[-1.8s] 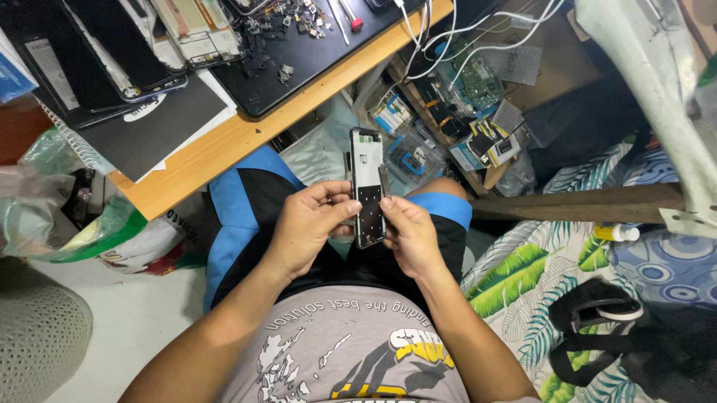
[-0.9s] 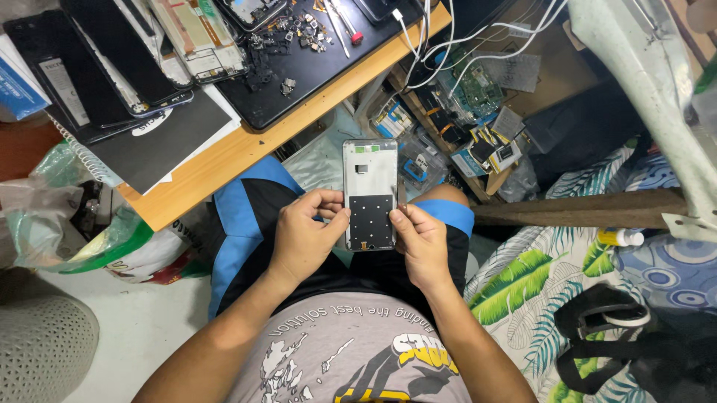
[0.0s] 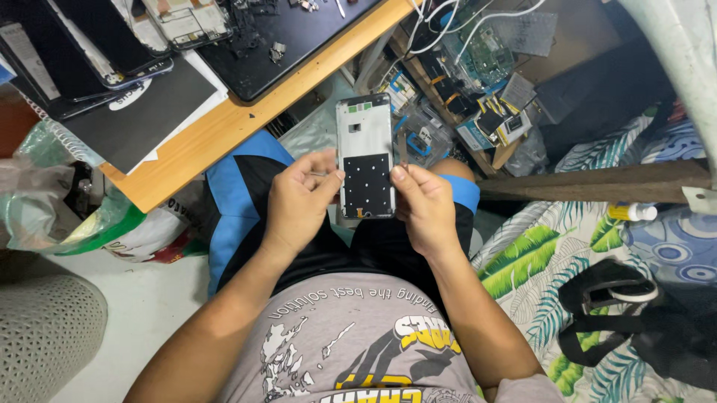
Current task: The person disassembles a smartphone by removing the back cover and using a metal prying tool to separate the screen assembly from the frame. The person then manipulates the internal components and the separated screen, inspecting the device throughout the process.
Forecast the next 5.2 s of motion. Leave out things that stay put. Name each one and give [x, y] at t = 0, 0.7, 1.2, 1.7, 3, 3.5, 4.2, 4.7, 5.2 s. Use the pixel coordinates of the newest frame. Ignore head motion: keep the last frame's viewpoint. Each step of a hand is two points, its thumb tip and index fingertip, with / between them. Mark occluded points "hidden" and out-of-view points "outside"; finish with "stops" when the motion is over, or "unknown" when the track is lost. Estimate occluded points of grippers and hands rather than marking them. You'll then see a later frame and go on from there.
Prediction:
opened smartphone frame: [365, 158] [344, 176] [337, 171] [343, 173] [345, 174] [357, 151] [355, 156] [353, 160] [348, 170]
small flat razor blade: [402, 151] [382, 201] [421, 175] [398, 170] [416, 142] [429, 149] [424, 149] [421, 153] [417, 149]
left hand: [340, 171]/[337, 153] [309, 161]/[367, 145] [305, 155]/[364, 144] [314, 159]/[365, 148] [290, 133]/[357, 143] [341, 184]/[315, 148] [339, 193]/[328, 175] [335, 195]/[327, 180] [333, 201]/[332, 183]
right hand: [400, 171]/[386, 179] [386, 206]/[370, 205] [396, 182]/[389, 174] [366, 179]/[369, 180] [392, 156]/[394, 141] [403, 164]/[408, 161] [398, 165]/[406, 161] [395, 169]/[403, 165] [392, 163]/[396, 164]

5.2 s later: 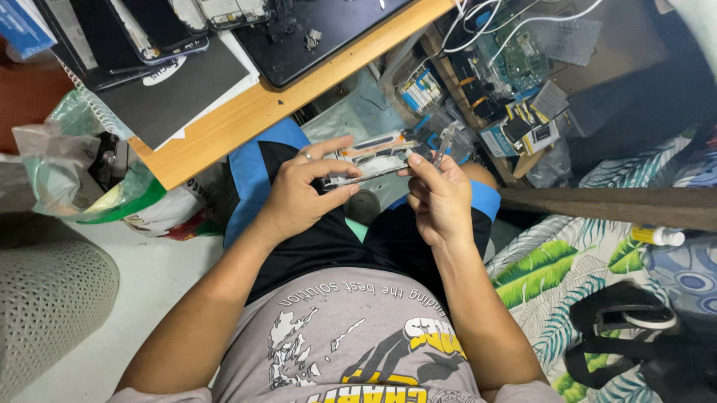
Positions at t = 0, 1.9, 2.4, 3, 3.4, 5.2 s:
opened smartphone frame: [372, 160] [351, 142] [389, 144] [387, 146] [385, 144] [379, 151]
small flat razor blade: [444, 146] hidden [435, 216] [450, 213] [420, 219] hidden
translucent spray bottle with black nozzle: hidden hidden [414, 215] [410, 231] [412, 207] outside
left hand: [354, 190]/[355, 172] [334, 168]/[337, 146] [366, 178]/[378, 149] [361, 182]/[389, 156] [359, 184]/[385, 157] [355, 187]/[374, 161]

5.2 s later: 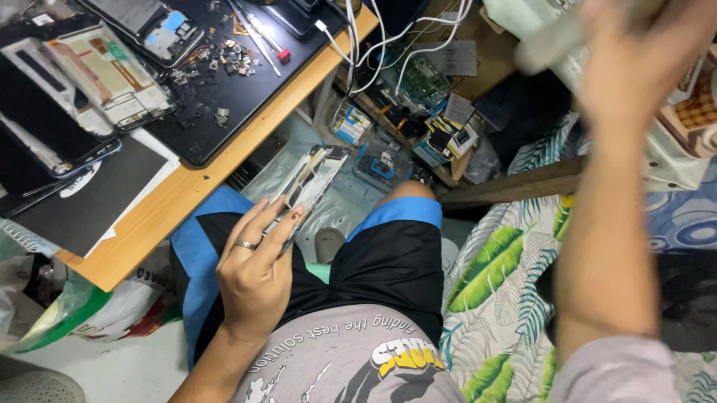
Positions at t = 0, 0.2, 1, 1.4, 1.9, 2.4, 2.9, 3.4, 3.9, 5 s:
opened smartphone frame: [299, 196] [301, 198] [303, 194] [303, 199] [308, 227] [300, 237] [300, 232] [294, 231] stops
long metal scalpel-like prying tool: hidden hidden hidden [418, 205] [407, 219] [365, 262] [360, 275] [360, 270] [375, 267] [376, 264]
left hand: [288, 234]/[296, 207] [290, 235]/[294, 209] [289, 232]/[292, 207] [286, 233]/[285, 211] [283, 252]/[295, 229] [275, 256]/[286, 237] [295, 260]/[245, 182] [278, 240]/[248, 195] [277, 231]/[250, 190] [277, 232]/[246, 190]

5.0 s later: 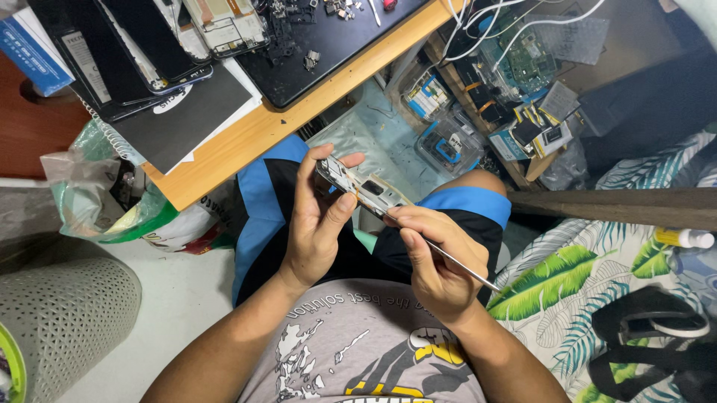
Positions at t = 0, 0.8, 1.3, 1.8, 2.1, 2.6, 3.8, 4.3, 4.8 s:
opened smartphone frame: [367, 196] [371, 199] [374, 197] [380, 197] [381, 198] [383, 201] [384, 196] [381, 224] [384, 261]
long metal scalpel-like prying tool: [444, 254] [454, 217] [453, 208] [456, 205] [457, 201] [455, 194] [452, 258] [469, 230] [468, 238]
left hand: [349, 195]/[330, 146] [357, 195]/[338, 149] [361, 188]/[345, 145] [364, 184]/[350, 143] [367, 185]/[354, 144] [373, 190]/[358, 145] [366, 181]/[358, 144] [370, 201]/[366, 146] [389, 251]/[398, 186]
right hand: [407, 225]/[403, 218] [424, 208]/[412, 208] [429, 199]/[415, 199] [435, 196]/[419, 196] [438, 193]/[423, 195] [437, 189]/[421, 194] [413, 227]/[417, 218] [427, 215]/[425, 207] [436, 232]/[433, 227]

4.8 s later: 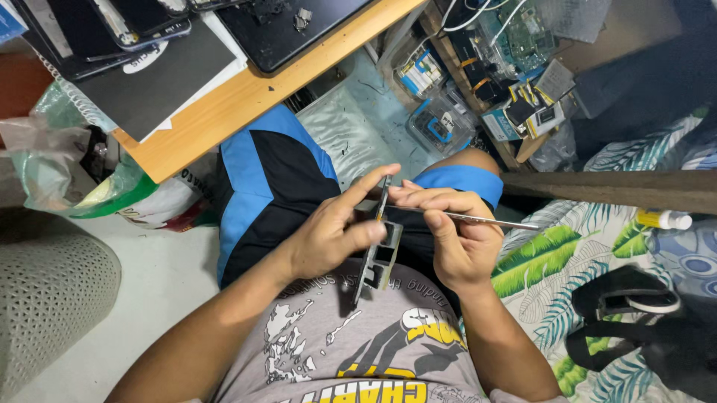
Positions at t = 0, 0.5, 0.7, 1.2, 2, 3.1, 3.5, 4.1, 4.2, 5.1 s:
opened smartphone frame: [376, 240] [376, 245] [377, 246] [376, 248] [380, 250] [379, 225] [382, 224] [376, 214] [376, 214] [381, 222]
long metal scalpel-like prying tool: [464, 217] [461, 232] [461, 235] [466, 205] [435, 160] [461, 224] [461, 221] [440, 231] [438, 229] [454, 237]
left hand: [382, 229]/[393, 163] [389, 262]/[397, 169] [389, 265]/[397, 171] [390, 267]/[397, 174] [391, 269]/[402, 181] [387, 240]/[386, 153] [385, 242]/[385, 152] [382, 238]/[369, 145] [384, 238]/[369, 147] [399, 245]/[379, 153]
right hand: [431, 211]/[428, 206] [427, 224]/[426, 215] [426, 223]/[424, 216] [427, 208]/[421, 210] [415, 187]/[414, 194] [427, 210]/[419, 200] [425, 207]/[419, 198] [410, 215]/[399, 205] [407, 213]/[395, 203] [431, 218]/[421, 203]

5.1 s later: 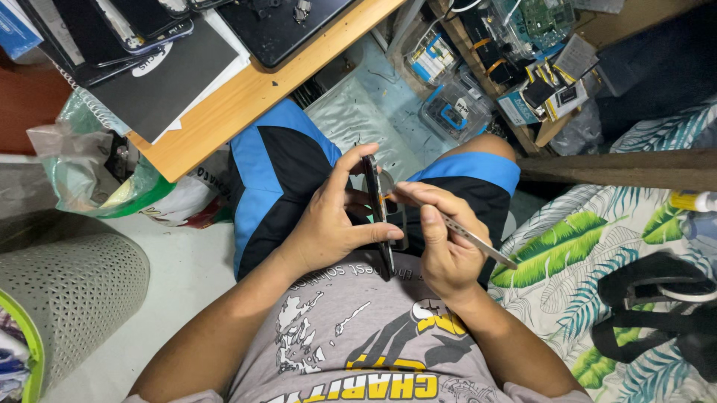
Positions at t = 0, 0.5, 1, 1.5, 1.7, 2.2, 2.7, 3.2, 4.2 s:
long metal scalpel-like prying tool: [454, 227] [447, 251] [442, 253] [442, 252] [442, 252] [446, 227] [444, 226] [453, 229] hidden
left hand: [399, 238]/[375, 146] [391, 247]/[368, 148] [390, 249]/[362, 148] [389, 249]/[360, 150] [388, 249]/[360, 150] [390, 244]/[362, 151] [388, 241]/[359, 151] [390, 242]/[363, 152] [382, 246]/[358, 163]
right hand: [429, 208]/[419, 193] [416, 231]/[404, 223] [412, 230]/[401, 223] [411, 232]/[401, 225] [411, 232]/[401, 225] [417, 221]/[404, 216] [414, 222]/[400, 216] [421, 216]/[410, 209] [483, 278]/[460, 281]

